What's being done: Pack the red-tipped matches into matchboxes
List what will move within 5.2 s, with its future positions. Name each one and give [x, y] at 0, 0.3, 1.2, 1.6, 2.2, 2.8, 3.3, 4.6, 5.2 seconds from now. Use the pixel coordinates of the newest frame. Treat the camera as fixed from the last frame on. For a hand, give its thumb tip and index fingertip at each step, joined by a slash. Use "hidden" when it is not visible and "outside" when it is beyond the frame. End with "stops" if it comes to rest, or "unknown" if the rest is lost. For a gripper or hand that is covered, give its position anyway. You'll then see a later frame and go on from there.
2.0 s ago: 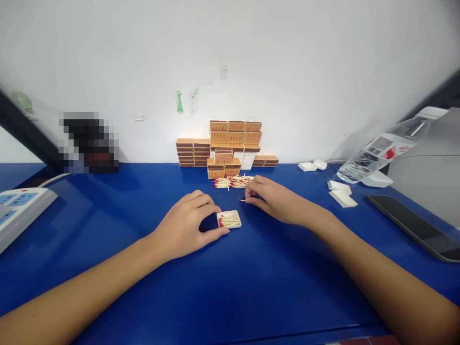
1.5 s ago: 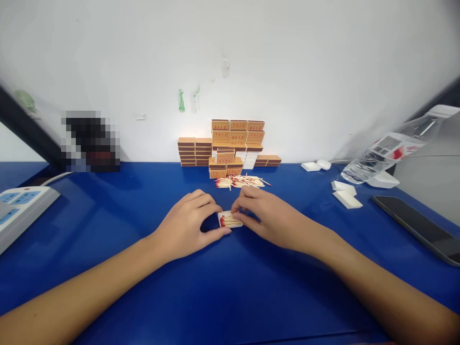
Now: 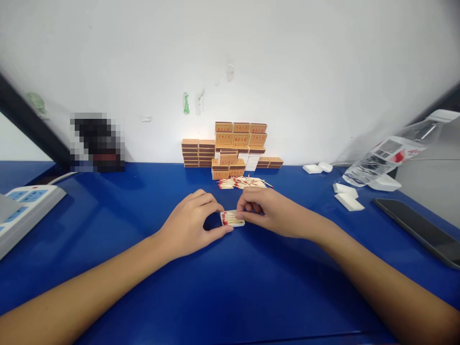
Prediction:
red-tipped match: hidden hidden [245, 191] [246, 195] [245, 196] [235, 221] [237, 220] [236, 219] [235, 223]
right hand: [239, 214]/[242, 217] [251, 190]/[254, 193] [249, 193]/[255, 195] [248, 194]/[253, 198] [250, 197]/[255, 203] [245, 218]/[244, 224] [247, 223]/[257, 226] [245, 214]/[244, 218] [240, 219]/[244, 223]

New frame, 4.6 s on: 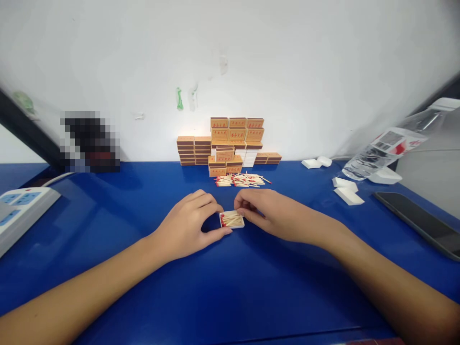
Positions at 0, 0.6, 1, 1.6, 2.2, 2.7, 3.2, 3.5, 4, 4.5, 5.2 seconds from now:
small bunch of red-tipped matches: hidden hidden hidden hidden hidden hidden hidden [257, 183] [256, 187] [258, 190] [234, 218]
right hand: [242, 212]/[241, 216] [237, 217]/[241, 221] [243, 217]/[250, 220] [243, 204]/[251, 211] [239, 216]/[241, 222] [237, 217]/[237, 222] [258, 184]/[256, 181] [258, 186]/[257, 182] [261, 187]/[263, 190] [263, 190]/[271, 196] [238, 217]/[243, 223]

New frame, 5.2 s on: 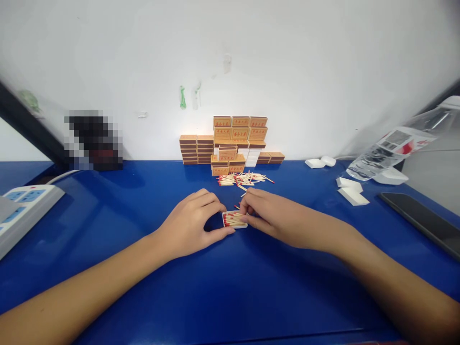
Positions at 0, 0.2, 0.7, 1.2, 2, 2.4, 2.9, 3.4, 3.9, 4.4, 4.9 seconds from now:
white matchbox tray: [234, 219] [234, 220] [235, 221] [235, 221] [235, 225] [237, 229] [234, 223] stops
pair of red-tipped matches: hidden hidden hidden hidden [241, 212] [242, 210] [234, 223] [234, 222] hidden hidden hidden
left hand: [234, 229]/[228, 216] [234, 229]/[226, 217] [234, 230]/[228, 217] [234, 229]/[228, 217] [232, 233]/[228, 221] [233, 237]/[230, 225] [233, 232]/[226, 222] stops
right hand: [241, 216]/[246, 222] [236, 221]/[241, 224] [235, 218]/[238, 220] [240, 217]/[230, 224] [242, 207]/[253, 212] [243, 209]/[252, 215] [237, 226]/[244, 228] [239, 221]/[243, 224] [245, 218]/[247, 221] [243, 217]/[245, 222] [245, 208]/[250, 213]

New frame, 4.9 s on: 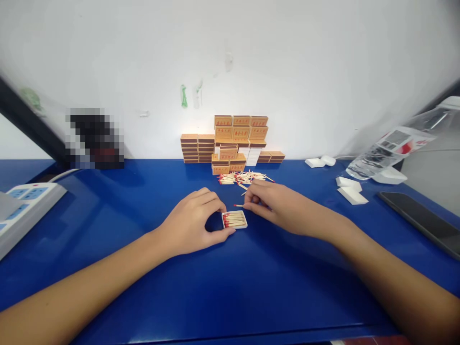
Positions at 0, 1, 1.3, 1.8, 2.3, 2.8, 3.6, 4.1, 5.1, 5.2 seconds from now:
white matchbox tray: [234, 219] [235, 219] [236, 215] [231, 211] [229, 209] [230, 210] [232, 213] stops
red-tipped match: hidden [246, 194] [244, 193] [232, 205] [230, 208] hidden hidden hidden hidden hidden
left hand: [233, 228]/[226, 217] [233, 227]/[227, 215] [233, 225]/[227, 214] [229, 220]/[224, 210] [229, 217]/[223, 208] [229, 218]/[225, 207] [231, 221]/[226, 210] stops
right hand: [245, 206]/[250, 212] [247, 192]/[248, 196] [246, 192]/[237, 191] [234, 199]/[238, 204] [234, 206]/[235, 210] [248, 189]/[256, 190] [243, 200]/[247, 206] [248, 191]/[252, 194] [240, 210]/[241, 214] [240, 207]/[241, 211]

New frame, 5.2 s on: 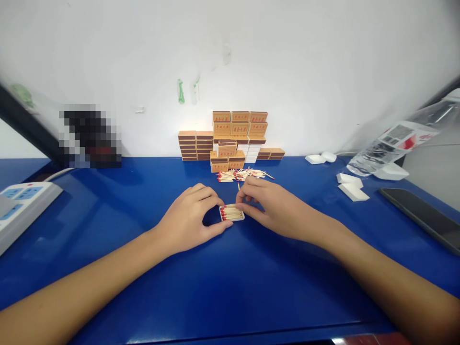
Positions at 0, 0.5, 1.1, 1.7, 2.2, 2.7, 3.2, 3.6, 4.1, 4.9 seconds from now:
red-tipped match: [239, 187] [239, 187] [239, 187] [238, 185] [230, 208] [230, 208] hidden hidden hidden hidden
red-tipped match: hidden hidden hidden hidden hidden hidden hidden [253, 170] [252, 172] [233, 207]
right hand: [239, 205]/[240, 209] [237, 207]/[232, 209] [234, 211]/[227, 215] [238, 188]/[246, 191] [236, 209]/[241, 213] [234, 210]/[241, 215] [235, 206]/[241, 212] [258, 171]/[255, 170] [255, 173]/[251, 174] [242, 208]/[239, 212]

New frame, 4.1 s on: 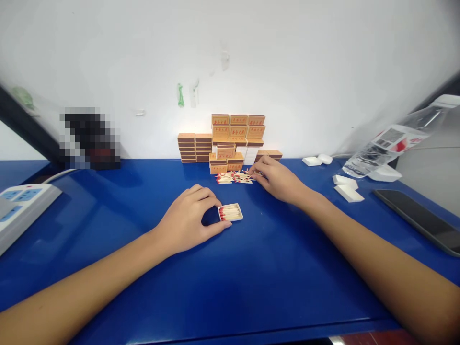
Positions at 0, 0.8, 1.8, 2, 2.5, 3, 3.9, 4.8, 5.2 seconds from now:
red-tipped match: [250, 173] [232, 208] hidden hidden hidden hidden hidden hidden hidden
red-tipped match: [266, 177] [266, 177] [264, 176] [265, 176] [245, 188] [237, 202] [232, 210] stops
right hand: [253, 175]/[250, 176] [241, 209]/[237, 213] [270, 174]/[272, 178] [269, 177]/[273, 183] [251, 193]/[239, 180] [237, 203]/[235, 205] [238, 212]/[241, 216] [237, 214]/[232, 219] [239, 215]/[232, 219]

